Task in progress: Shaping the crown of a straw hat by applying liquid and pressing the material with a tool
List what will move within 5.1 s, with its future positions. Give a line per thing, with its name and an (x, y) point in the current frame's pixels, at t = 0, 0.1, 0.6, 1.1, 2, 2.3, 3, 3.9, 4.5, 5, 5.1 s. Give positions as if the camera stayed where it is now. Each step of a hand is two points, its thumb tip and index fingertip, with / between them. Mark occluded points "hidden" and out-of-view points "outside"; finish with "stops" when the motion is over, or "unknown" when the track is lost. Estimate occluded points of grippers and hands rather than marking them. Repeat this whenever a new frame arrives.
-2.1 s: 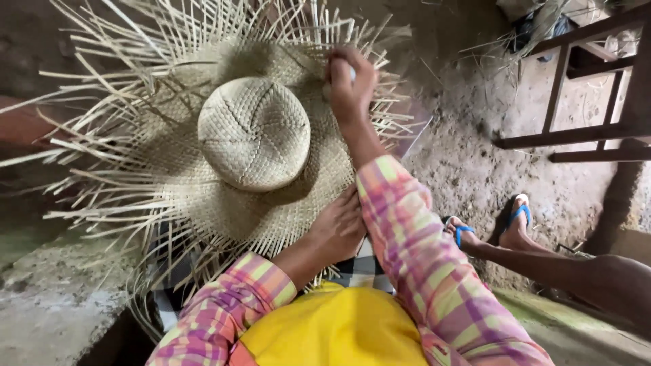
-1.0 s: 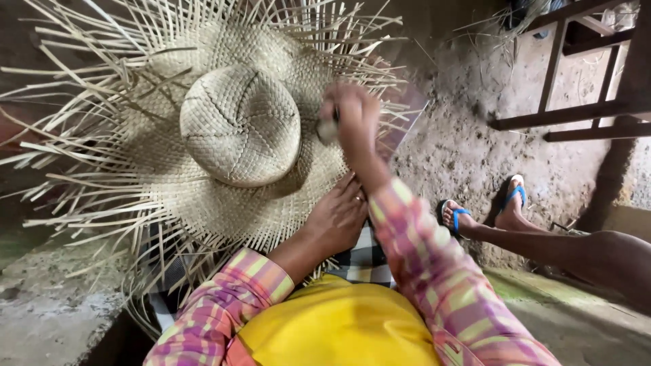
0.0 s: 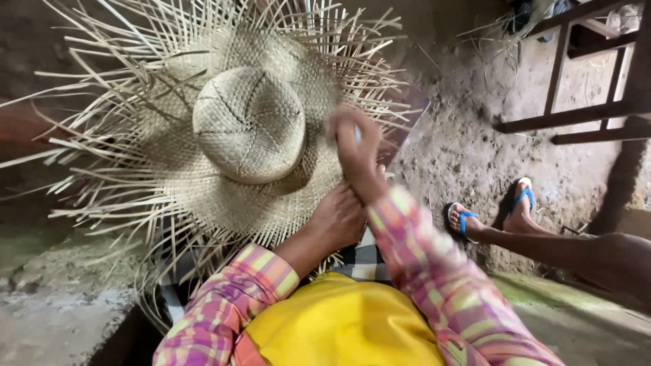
small brown bottle with white cap: (348, 135) (348, 162) (338, 131) (306, 88) (323, 173) (305, 79) (310, 84) (327, 147) (330, 143) (313, 85) (326, 125)
left hand: (372, 213)/(370, 209) (376, 209)/(372, 208) (375, 210)/(371, 210) (367, 209)/(377, 204) (369, 205)/(380, 199) stops
right hand: (338, 120)/(324, 123) (341, 143)/(330, 145) (334, 112)/(321, 130) (313, 68)/(299, 70) (327, 154)/(312, 156) (316, 57)/(300, 56) (320, 69)/(303, 66) (332, 127)/(314, 137) (331, 129)/(313, 139) (314, 68)/(300, 73) (326, 111)/(311, 120)

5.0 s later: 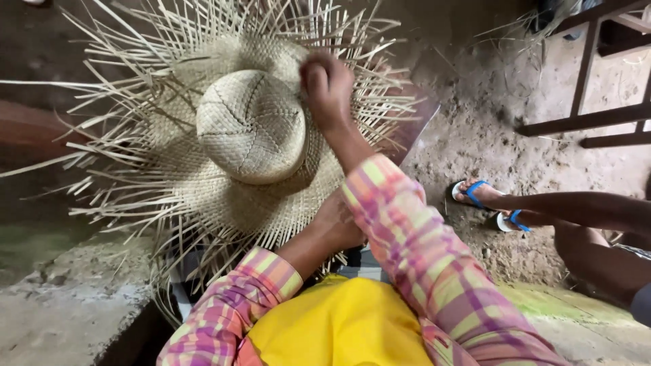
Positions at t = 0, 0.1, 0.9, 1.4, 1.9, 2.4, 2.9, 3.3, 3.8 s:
woven straw hat with frayed brim: (251, 130) (252, 130) (249, 131) (248, 129) (248, 142) (276, 154) (272, 146) (272, 152) (270, 145)
small brown bottle with white cap: (309, 91) (323, 131) (339, 158) (330, 89) (350, 120) (372, 156) (396, 195) (364, 195) (383, 98)
left hand: (374, 214)/(384, 204) (373, 214)/(383, 204) (369, 216)/(387, 184) (356, 251)/(377, 208) (286, 233)/(286, 211) (344, 204)/(351, 195) (386, 250)/(390, 209) (379, 261)/(395, 230) (334, 181)/(331, 159)
right hand: (310, 75)/(296, 80) (322, 117)/(308, 127) (337, 134)/(322, 146) (323, 56)/(313, 70) (352, 165)/(370, 151) (359, 243)/(366, 229) (374, 194)/(372, 190) (338, 179)/(338, 181) (339, 94)/(339, 111)

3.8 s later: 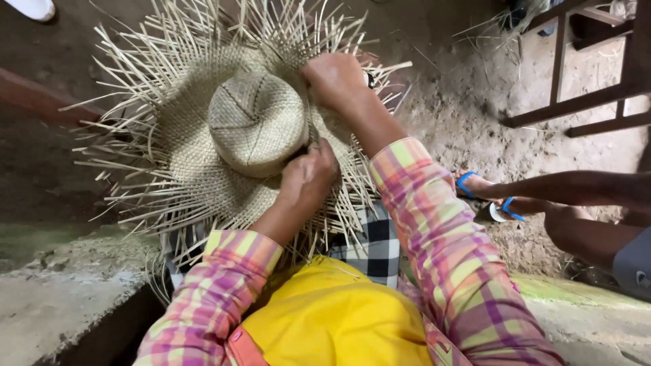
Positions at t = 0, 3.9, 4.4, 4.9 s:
woven straw hat with frayed brim: (258, 127) (230, 117) (237, 113) (237, 119)
small brown bottle with white cap: (360, 79) (268, 175) stops
yellow-handled scissors: hidden (438, 339) (426, 316) (407, 277)
left hand: (321, 162)/(317, 141) (290, 122)/(293, 107) (285, 110)/(293, 114) (290, 73)/(282, 74)
right hand: (319, 77)/(319, 91) (437, 338)/(435, 338) (434, 337)/(437, 327) (408, 255)/(398, 249)

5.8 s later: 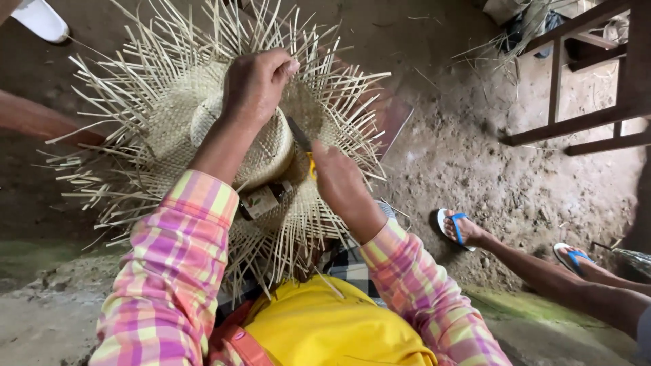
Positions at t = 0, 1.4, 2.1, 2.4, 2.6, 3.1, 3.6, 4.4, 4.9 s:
woven straw hat with frayed brim: (240, 142) (234, 135) (237, 135) (237, 135) (237, 135) (245, 131) stops
yellow-handled scissors: (307, 153) (302, 109) (304, 119) (302, 151) (303, 199) (263, 223) (266, 217) (231, 203) (226, 198)
left hand: (296, 67)/(290, 74) (305, 77)/(301, 81) (204, 157)/(216, 172) (242, 213)/(234, 219) (250, 208)/(249, 208) (210, 181)/(212, 186) (223, 182)/(219, 187) (214, 163)/(193, 175) (210, 164)/(196, 169)
right hand: (329, 168)/(317, 152) (316, 120)/(304, 94) (312, 137)/(310, 112) (304, 174)/(308, 147) (298, 215)/(298, 188) (277, 243)/(271, 217) (278, 232)/(276, 212) (244, 220)/(252, 211) (237, 216)/(235, 200)

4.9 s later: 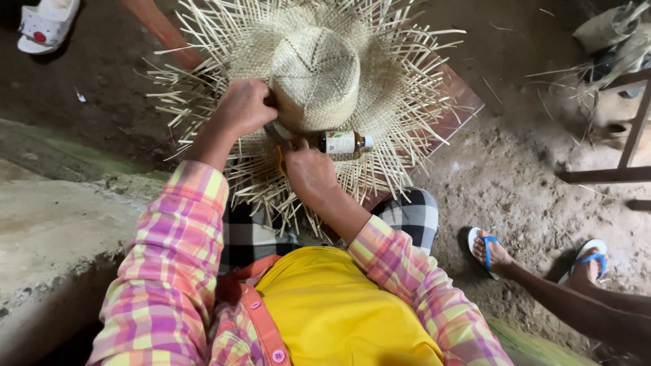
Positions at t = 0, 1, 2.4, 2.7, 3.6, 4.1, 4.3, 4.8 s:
woven straw hat with frayed brim: (313, 84) (309, 81) (311, 71) stops
yellow-handled scissors: (281, 146) (373, 175) (340, 155) (340, 157) (335, 153) (336, 155) (340, 154) (271, 159)
left hand: (275, 110)/(261, 111) (309, 153)/(312, 132) (288, 136)/(321, 121) (288, 127)/(311, 122) (303, 128)/(318, 128) (304, 129)/(303, 130) (219, 212)/(213, 223) (199, 283)/(203, 269)
right hand: (286, 165)/(288, 150) (382, 193)/(383, 175) (348, 176)/(348, 152) (350, 173)/(347, 150) (345, 163)/(338, 144) (346, 164)/(339, 147) (350, 169)/(342, 146) (277, 174)/(276, 154)

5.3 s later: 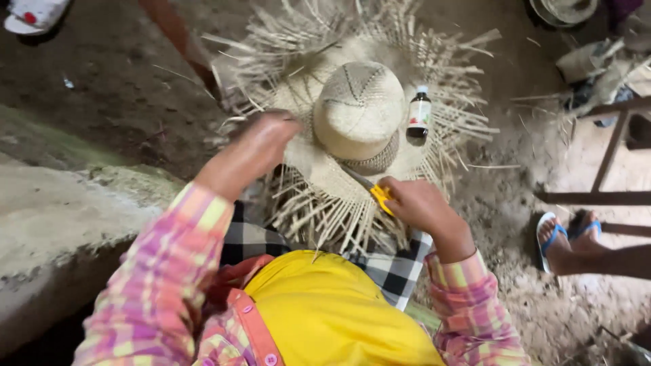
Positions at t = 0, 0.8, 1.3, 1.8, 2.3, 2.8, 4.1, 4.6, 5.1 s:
yellow-handled scissors: (376, 192) (337, 182) (313, 165) (314, 166) (333, 188) (393, 166) (278, 82) (311, 112) (433, 98)
left hand: (280, 128)/(285, 134) (310, 135)/(308, 131) (310, 127)/(309, 124) (307, 135)/(306, 131) (189, 277)/(186, 283) (245, 173)/(239, 174) (266, 48)/(269, 57) (247, 60)/(245, 38) (368, 134)/(381, 114)
right hand: (385, 203)/(379, 185) (342, 203)/(346, 181) (318, 184)/(324, 164) (323, 180)/(324, 165) (337, 201)/(335, 179) (376, 178)/(395, 151) (267, 103)/(282, 76) (299, 123)/(317, 89) (420, 117)/(442, 95)

